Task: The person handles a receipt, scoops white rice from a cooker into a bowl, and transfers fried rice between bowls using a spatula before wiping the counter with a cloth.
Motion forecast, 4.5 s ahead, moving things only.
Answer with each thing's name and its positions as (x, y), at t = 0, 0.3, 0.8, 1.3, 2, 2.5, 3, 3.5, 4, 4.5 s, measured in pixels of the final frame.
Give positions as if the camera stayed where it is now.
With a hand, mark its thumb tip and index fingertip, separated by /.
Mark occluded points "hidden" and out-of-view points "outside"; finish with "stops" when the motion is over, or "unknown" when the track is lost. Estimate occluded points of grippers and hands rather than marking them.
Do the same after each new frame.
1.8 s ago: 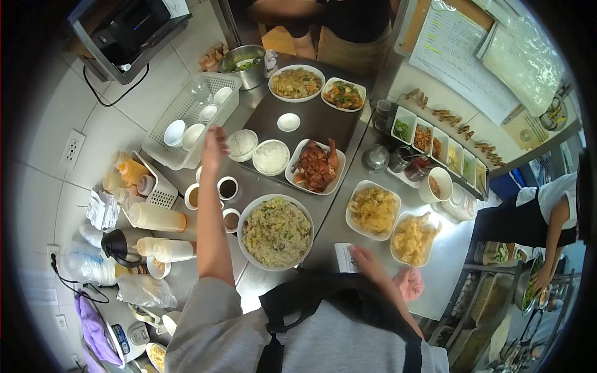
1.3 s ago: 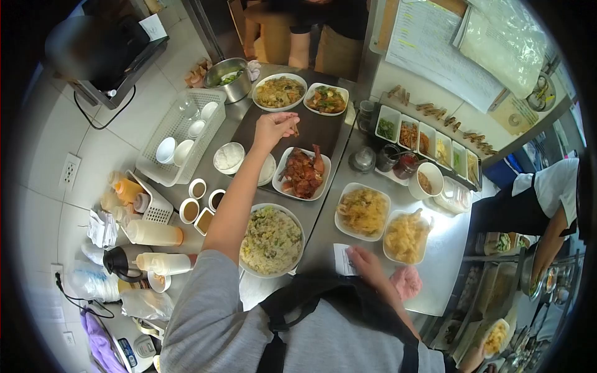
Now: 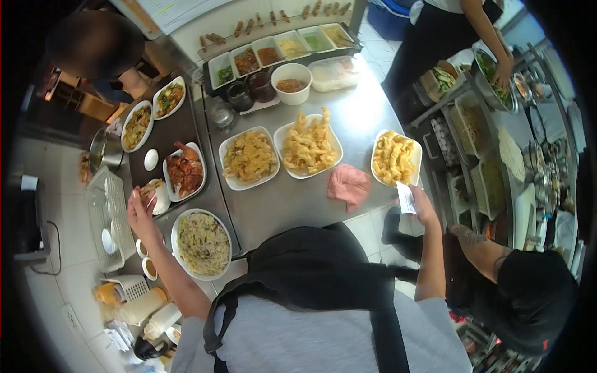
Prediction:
paper receipt: (406, 198) (419, 188) (223, 112) (179, 125) (189, 113) (229, 173) (236, 208) (267, 216) (262, 222) (251, 254)
white plate of pale fried pieces: (396, 158) (407, 146) (173, 118) (157, 133) (163, 139) stops
wooden clothespin: (149, 194) (153, 215) hidden hidden hidden (152, 199) (154, 222) (171, 230) (193, 239) (220, 249)
left hand: (134, 194)/(139, 188) (136, 206)/(139, 198) (141, 217)/(143, 205) (132, 173)/(129, 170) (128, 166)/(128, 165) (145, 202)/(139, 191) (142, 234)/(137, 229) (177, 241)/(171, 226) (171, 247)/(174, 239) (198, 236)/(191, 211)
right hand: (410, 184)/(400, 194) (429, 179)/(420, 188) (223, 106)/(220, 128) (179, 119)/(182, 136) (186, 107)/(182, 121) (236, 172)/(233, 163) (243, 203)/(237, 198) (273, 212)/(264, 206) (267, 211)/(259, 207) (241, 240)/(236, 244)

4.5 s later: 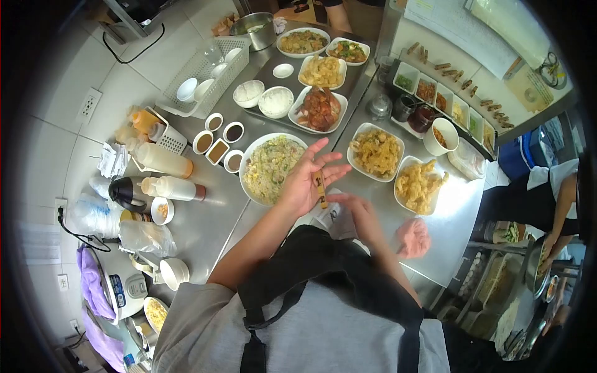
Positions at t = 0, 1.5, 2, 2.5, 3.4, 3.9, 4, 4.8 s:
paper receipt: (334, 216) (358, 166) (358, 162) (338, 149) (321, 138) (356, 144) (361, 149) (341, 159)
wooden clothespin: (321, 190) (467, 202) hidden hidden (499, 87) hidden hidden hidden
left hand: (319, 164)/(328, 142) (365, 161)/(370, 159) (362, 163)/(359, 148) (329, 159)/(333, 136) (326, 160)/(312, 126) (352, 168)/(355, 136) (354, 173)/(357, 136) (325, 169)/(327, 138)
right hand: (340, 200)/(329, 199) (459, 198)/(451, 203) (457, 161)/(463, 150) (456, 163)/(457, 163) (494, 82)/(493, 79) (419, 50)/(425, 51) (414, 49)/(420, 50) (404, 106)/(403, 104)

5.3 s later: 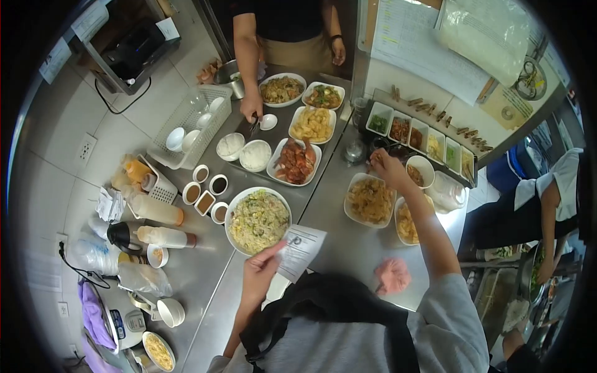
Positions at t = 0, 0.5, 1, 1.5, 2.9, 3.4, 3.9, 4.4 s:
paper receipt: (299, 252) (288, 232) (294, 239) (300, 239) (302, 236) (318, 235) (321, 232) (323, 239)
left hand: (278, 259)/(283, 243) (283, 249)/(277, 226) (288, 253)/(282, 228) (295, 253)/(289, 225) (296, 250)/(292, 224) (305, 255)/(310, 229) (318, 255)/(318, 231) (318, 261)/(319, 237)
right hand: (374, 162)/(375, 157) (366, 167)/(367, 163) (391, 168)/(388, 160) (400, 189)/(400, 186) (425, 206)/(425, 200) (401, 248)/(396, 241) (384, 267)/(385, 262) (326, 264)/(327, 253)

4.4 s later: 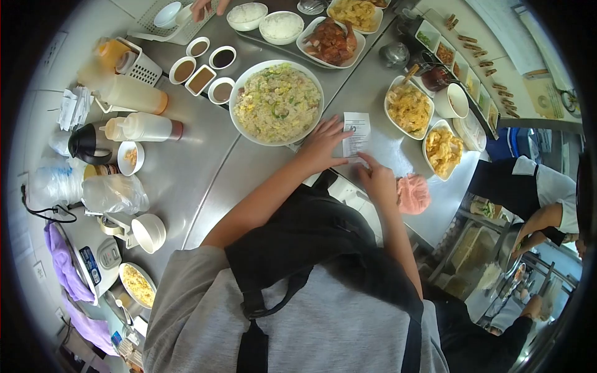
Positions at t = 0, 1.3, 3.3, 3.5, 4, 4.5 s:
right hand: (358, 166)/(360, 153) (411, 154)/(386, 139) (478, 149)/(476, 145) (379, 115)/(381, 115) (199, 276)/(185, 275) (160, 250)/(152, 242)

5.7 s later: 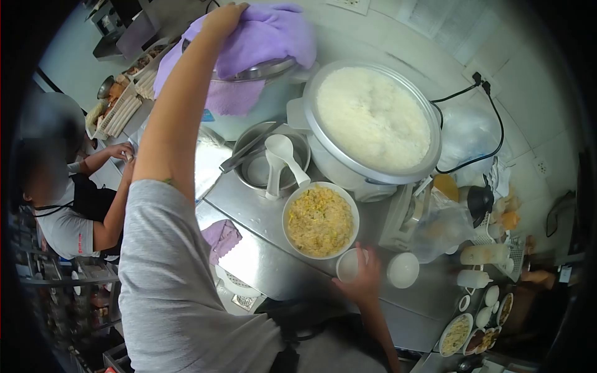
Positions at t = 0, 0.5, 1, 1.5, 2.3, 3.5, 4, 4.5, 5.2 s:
small white rice bowl: (352, 266) (276, 234) (211, 251) (218, 227) (291, 155) (369, 95) (363, 107) (325, 154) (310, 166)
white plastic rice paddle: (285, 155) (285, 155) (289, 147) (340, 125) (364, 126) (385, 82) (402, 104) (432, 149) (377, 156)
left hand: (234, 15)/(243, 4) (249, 224)/(279, 204) (177, 256)/(206, 233) (186, 236)/(214, 214) (268, 149)/(288, 141) (349, 68)/(367, 80) (334, 81)/(370, 91) (283, 137)/(324, 127) (276, 162)/(308, 151)
right hand: (336, 281)/(358, 249) (263, 252)/(267, 194) (300, 170)/(305, 164) (371, 169)/(367, 138) (367, 131)/(361, 123) (417, 95)/(412, 84) (447, 122)/(434, 107) (460, 167)/(459, 155) (391, 161)/(393, 166)

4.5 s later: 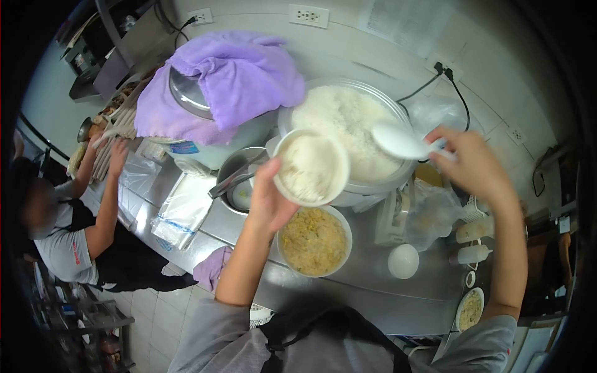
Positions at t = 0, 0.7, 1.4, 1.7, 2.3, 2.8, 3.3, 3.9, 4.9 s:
small white rice bowl: (311, 167) (298, 179) (293, 169) (290, 163) (365, 105) (358, 114) (359, 115) (360, 117) (424, 231)
white plastic rice paddle: (407, 143) (357, 158) (348, 162) (361, 142) (375, 101) (386, 111) (396, 118) (398, 110) (462, 255)
left hand: (273, 157)/(306, 142) (268, 181)/(294, 167) (260, 165)/(290, 156) (263, 163)/(282, 150) (353, 85)/(362, 91) (334, 85)/(361, 96) (336, 86)/(363, 100) (338, 93)/(365, 105) (410, 233)/(407, 200)
right hand: (435, 153)/(432, 143) (371, 162)/(374, 166) (357, 166)/(360, 166) (381, 144)/(377, 149) (396, 161)/(392, 126) (419, 146)/(413, 119) (421, 140)/(414, 121) (425, 142)/(418, 126) (458, 285)/(466, 262)

